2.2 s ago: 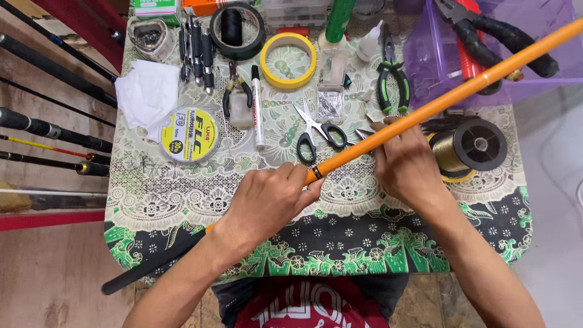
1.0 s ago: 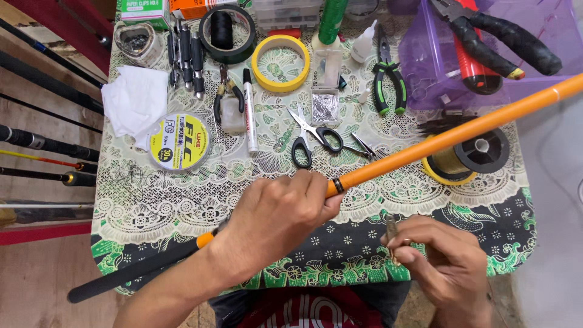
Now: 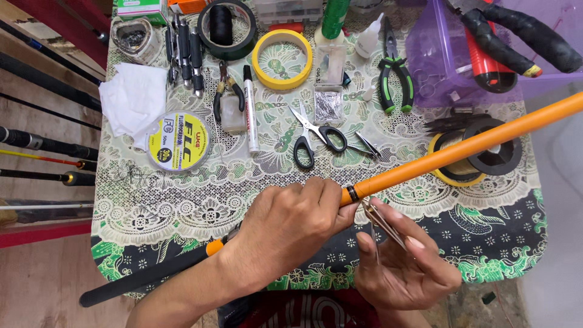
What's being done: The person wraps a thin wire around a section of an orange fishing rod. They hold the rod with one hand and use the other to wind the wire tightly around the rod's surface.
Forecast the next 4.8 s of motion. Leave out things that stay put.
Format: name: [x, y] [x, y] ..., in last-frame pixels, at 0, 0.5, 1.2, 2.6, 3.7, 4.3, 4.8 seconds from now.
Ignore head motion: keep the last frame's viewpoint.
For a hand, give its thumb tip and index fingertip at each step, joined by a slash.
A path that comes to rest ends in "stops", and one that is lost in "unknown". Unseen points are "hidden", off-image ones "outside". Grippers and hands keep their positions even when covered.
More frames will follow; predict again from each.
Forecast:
orange fishing rod: [366, 188] [366, 188] [365, 189] [366, 190] [300, 155] [273, 167] [263, 168]
silver nail clipper: [385, 227] [380, 224] [382, 227] [381, 226] hidden hidden [359, 199]
left hand: [360, 205]/[324, 204] [356, 206]/[324, 206] [357, 208]/[325, 203] [358, 204]/[323, 203] [253, 229]/[239, 228] [246, 259]/[237, 270] [244, 267]/[239, 293]
right hand: [363, 240]/[416, 249] [361, 227]/[408, 247] [362, 237]/[416, 243] [371, 230]/[415, 243] [352, 191]/[356, 161] [340, 188]/[339, 156] [397, 147]/[368, 115]

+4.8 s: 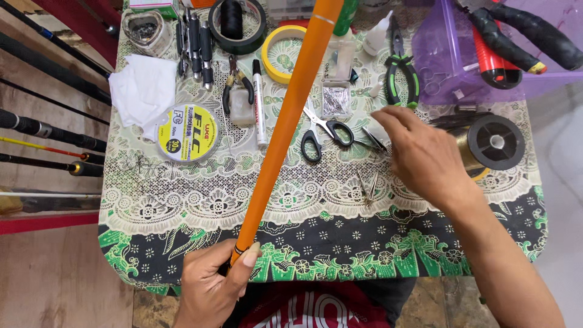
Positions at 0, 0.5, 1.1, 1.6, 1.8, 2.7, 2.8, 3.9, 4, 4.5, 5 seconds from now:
orange fishing rod: [275, 157] [277, 157] [275, 155] [269, 154] [269, 154] [303, 160] [292, 159] [277, 153] [306, 155] [346, 155] [342, 154]
thin wire: hidden hidden hidden hidden [389, 190] [302, 217] [305, 226] hidden hidden [339, 216] [360, 215]
left hand: [256, 251]/[249, 277] [258, 250]/[252, 275] [257, 247]/[267, 260] [254, 244]/[265, 258] [255, 244]/[266, 258] [292, 219]/[301, 235] [286, 215]/[294, 234] [273, 207]/[283, 225] [294, 214]/[302, 231] [328, 220]/[331, 243] [347, 236]/[333, 218]
right hand: [404, 140]/[377, 108] [368, 139]/[366, 114] [460, 85]/[457, 58] [401, 177]/[402, 157] [388, 195]/[408, 189] [320, 245]/[296, 217] [329, 239]/[314, 234] [559, 220]/[572, 196] [472, 228]/[471, 200] [355, 230]/[346, 221] [392, 222]/[393, 224]

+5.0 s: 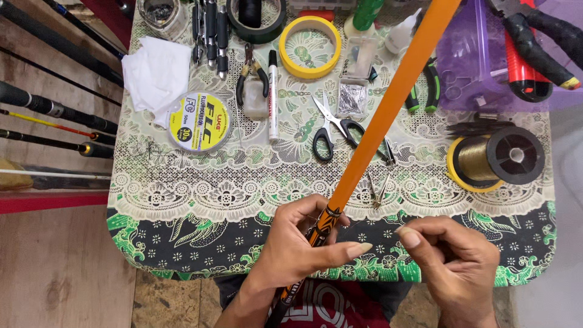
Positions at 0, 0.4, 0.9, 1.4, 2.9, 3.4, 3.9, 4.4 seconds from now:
orange fishing rod: [361, 160] [358, 153] [369, 147] [372, 148] [398, 158] [390, 152] [402, 160] [410, 153]
thin wire: [373, 223] [382, 217] [387, 213] [390, 216] [397, 232] stops
left hand: [361, 245]/[346, 225] [352, 228]/[319, 219] [349, 225]/[347, 227] [357, 238]/[343, 238] [343, 269]/[341, 237] [345, 262]/[332, 227] [343, 277]/[342, 235] [339, 243]/[369, 257]
right hand: [404, 232]/[405, 233] [424, 225]/[424, 228] [429, 221]/[428, 223] [438, 228]/[437, 227] [450, 245]/[448, 248] [450, 248]/[448, 251] [452, 245]/[450, 245] [454, 243]/[453, 246]

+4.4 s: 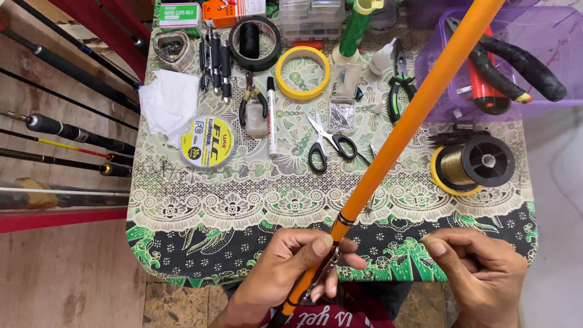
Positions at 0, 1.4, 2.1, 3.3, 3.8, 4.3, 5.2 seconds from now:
orange fishing rod: [383, 164] [387, 165] [386, 166] [376, 165] [382, 164] [370, 160] [382, 153]
thin wire: [385, 231] [385, 233] [384, 231] [380, 228] [380, 225] [376, 224] [376, 210]
left hand: [327, 241]/[355, 253] [338, 267]/[331, 236] [352, 284]/[330, 250] [344, 263]/[334, 229] [330, 240]/[335, 231] [339, 235]/[325, 220] [341, 235]/[321, 211]
right hand: [430, 240]/[430, 243] [427, 240]/[426, 243] [423, 239]/[421, 242] [420, 238]/[419, 241] [414, 238]/[413, 240] [409, 243]/[409, 250] [404, 222]/[403, 226]

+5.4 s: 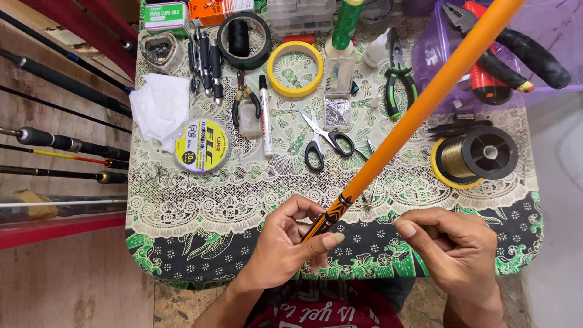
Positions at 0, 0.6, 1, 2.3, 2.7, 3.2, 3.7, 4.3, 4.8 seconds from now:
orange fishing rod: [383, 155] [370, 156] [367, 157] [367, 153] [372, 159] [382, 160] [366, 155] [372, 159] [370, 157]
left hand: [337, 239]/[322, 218] [325, 229]/[331, 231] [317, 228]/[338, 236] [333, 239]/[308, 219] [322, 245]/[314, 227] [329, 244]/[314, 223] [338, 253]/[321, 228] [323, 241]/[329, 256] [330, 247]/[312, 226]
right hand: [401, 224]/[400, 227] [405, 227]/[404, 229] [405, 228]/[405, 231] [407, 242]/[405, 245] [410, 237]/[409, 236] [409, 236]/[407, 237] [404, 237]/[402, 238] [403, 236]/[402, 236] [404, 232]/[402, 233]

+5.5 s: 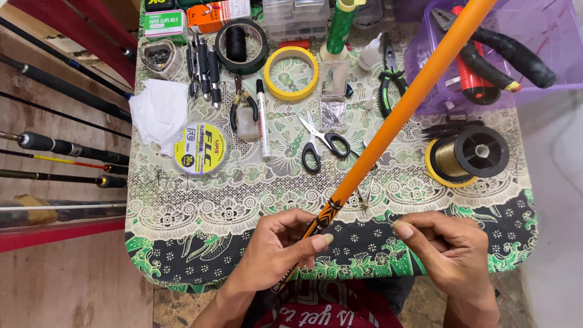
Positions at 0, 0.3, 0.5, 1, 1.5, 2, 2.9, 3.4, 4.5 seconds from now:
orange fishing rod: [370, 157] [367, 160] [368, 162] [374, 165] [377, 168] [386, 172] [393, 175] [394, 177] [377, 172]
thin wire: [366, 215] [365, 218] [366, 219] [366, 221] [368, 225] [369, 229] stops
left hand: [327, 241]/[320, 233] [334, 245]/[329, 239] [332, 244]/[316, 229] [339, 265]/[318, 234] [321, 251]/[321, 241] [328, 257]/[325, 237] [337, 256]/[348, 259] [346, 267]/[337, 258] [339, 262]/[327, 248]
right hand: [399, 228]/[397, 229] [399, 231]/[398, 235] [399, 233]/[398, 234] [396, 233]/[395, 235] [396, 235]/[397, 238] [398, 239]/[397, 239] [393, 241]/[394, 244] [391, 241]/[392, 244] [400, 242]/[397, 245]

